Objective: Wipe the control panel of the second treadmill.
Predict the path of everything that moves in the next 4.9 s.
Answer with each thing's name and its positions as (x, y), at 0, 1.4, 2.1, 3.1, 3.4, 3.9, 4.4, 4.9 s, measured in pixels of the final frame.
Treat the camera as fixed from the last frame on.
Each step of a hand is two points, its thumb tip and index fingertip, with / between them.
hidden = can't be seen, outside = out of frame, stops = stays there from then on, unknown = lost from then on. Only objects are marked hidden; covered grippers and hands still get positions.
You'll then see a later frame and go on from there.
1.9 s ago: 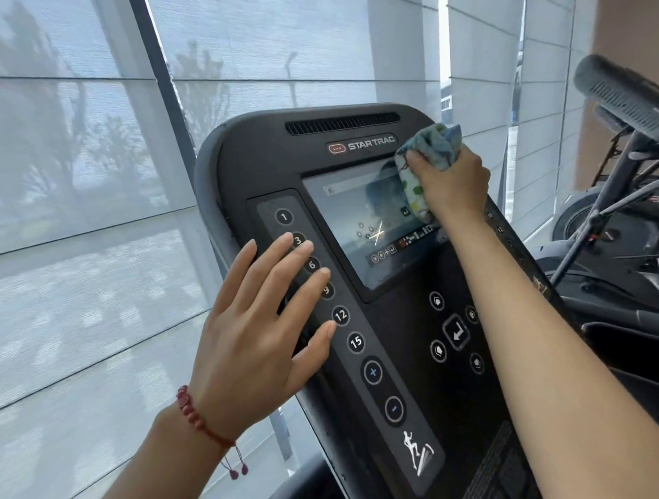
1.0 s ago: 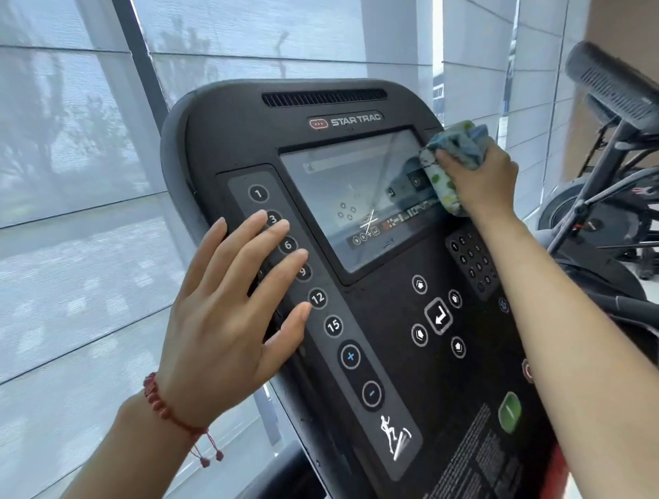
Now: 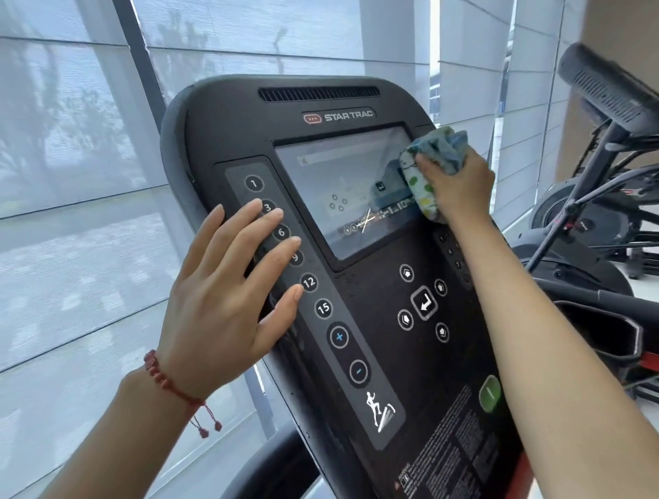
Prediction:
light blue polka-dot cloth: (432, 165) (308, 263) (435, 242) (418, 382) (449, 367) (447, 438) (538, 299) (498, 290)
left hand: (298, 265)/(286, 232) (253, 303)/(232, 248) (318, 349)/(310, 301) (336, 375)/(327, 325) (346, 388)/(337, 340) (370, 396)/(360, 360) stops
right hand: (416, 154)/(429, 150) (273, 270)/(300, 247) (411, 228)/(428, 225) (391, 375)/(412, 353) (421, 359)/(443, 347) (421, 428)/(440, 408) (519, 280)/(528, 286) (473, 277)/(486, 278)

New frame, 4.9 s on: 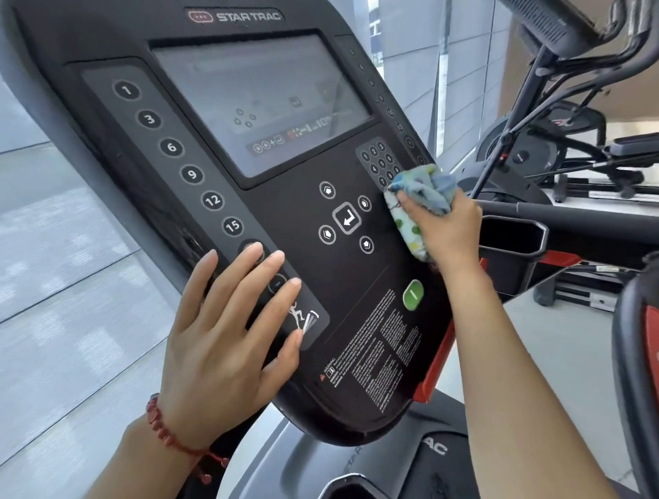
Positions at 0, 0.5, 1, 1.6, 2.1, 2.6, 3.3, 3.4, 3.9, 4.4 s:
light blue polka-dot cloth: (419, 201) (378, 196) (383, 141) (451, 171) (398, 87) (373, 47) (428, 154) (418, 161) (352, 218) (330, 258)
left hand: (291, 306)/(284, 273) (290, 307)/(282, 276) (248, 240)/(231, 212) (242, 242)/(239, 215) (248, 244)/(249, 222) (247, 244)/(249, 220) (244, 239)/(244, 216) (241, 238)/(244, 217) (236, 253)/(225, 223) (178, 362)/(146, 306)
right hand: (395, 191)/(408, 191) (352, 191)/(368, 186) (357, 134)/(371, 133) (436, 159)/(448, 166) (384, 73)/(396, 85) (358, 35)/(371, 49) (411, 139)/(426, 150) (401, 147)/(416, 158) (326, 206)/(342, 213) (292, 246)/(318, 248)

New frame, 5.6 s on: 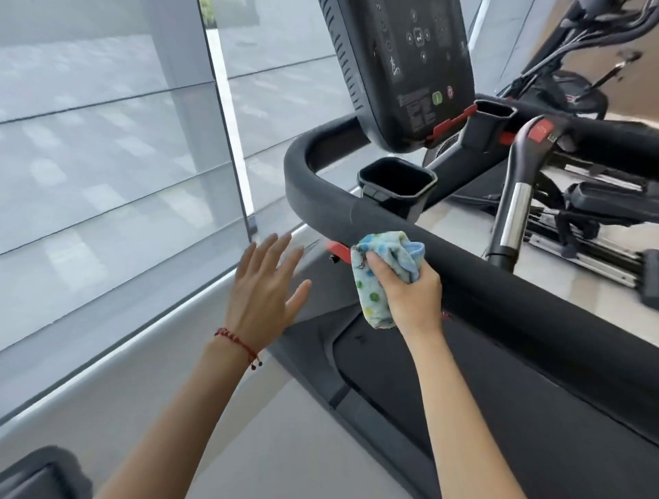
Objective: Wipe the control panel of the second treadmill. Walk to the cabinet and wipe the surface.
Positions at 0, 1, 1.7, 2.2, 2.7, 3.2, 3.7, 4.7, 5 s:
light blue polka-dot cloth: (383, 268) outside outside hidden hidden hidden hidden hidden hidden
left hand: (306, 275)/(294, 250) outside outside unknown
right hand: (369, 252)/(381, 253) outside unknown

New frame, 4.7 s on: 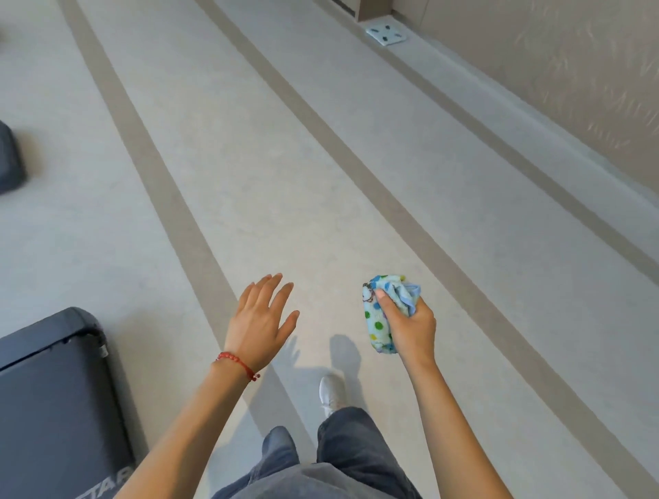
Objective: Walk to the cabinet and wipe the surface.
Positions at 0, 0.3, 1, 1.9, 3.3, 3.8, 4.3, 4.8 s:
light blue polka-dot cloth: (387, 306) (345, 220) (233, 81) outside outside outside outside outside
left hand: (298, 299)/(286, 290) (275, 222)/(261, 227) (175, 85)/(169, 96) outside outside outside outside outside
right hand: (378, 288)/(385, 287) (335, 210)/(340, 211) (224, 74)/(229, 74) outside outside outside outside outside

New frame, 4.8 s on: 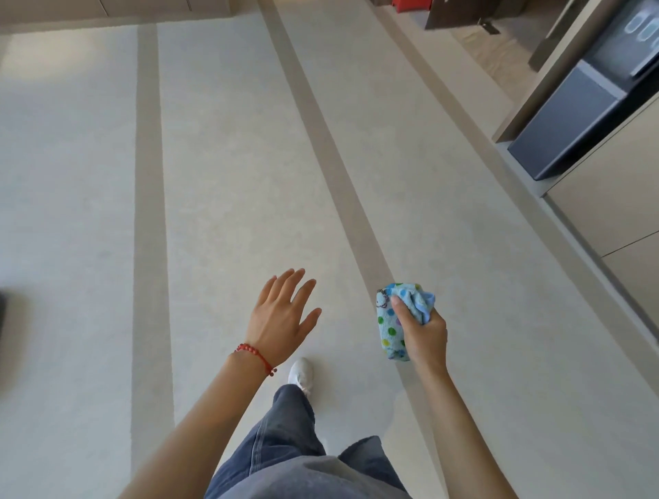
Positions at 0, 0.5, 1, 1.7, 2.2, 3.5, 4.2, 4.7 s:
light blue polka-dot cloth: (402, 313) (402, 208) (462, 146) (562, 120) (622, 116) outside outside outside
left hand: (320, 298)/(308, 287) (336, 183)/(326, 186) (419, 112)/(407, 121) (531, 74)/(522, 84) (594, 73)/(580, 85) outside outside outside
right hand: (393, 296)/(397, 299) (396, 194)/(400, 199) (460, 134)/(463, 139) (565, 114)/(567, 115) (628, 108)/(628, 115) outside outside outside

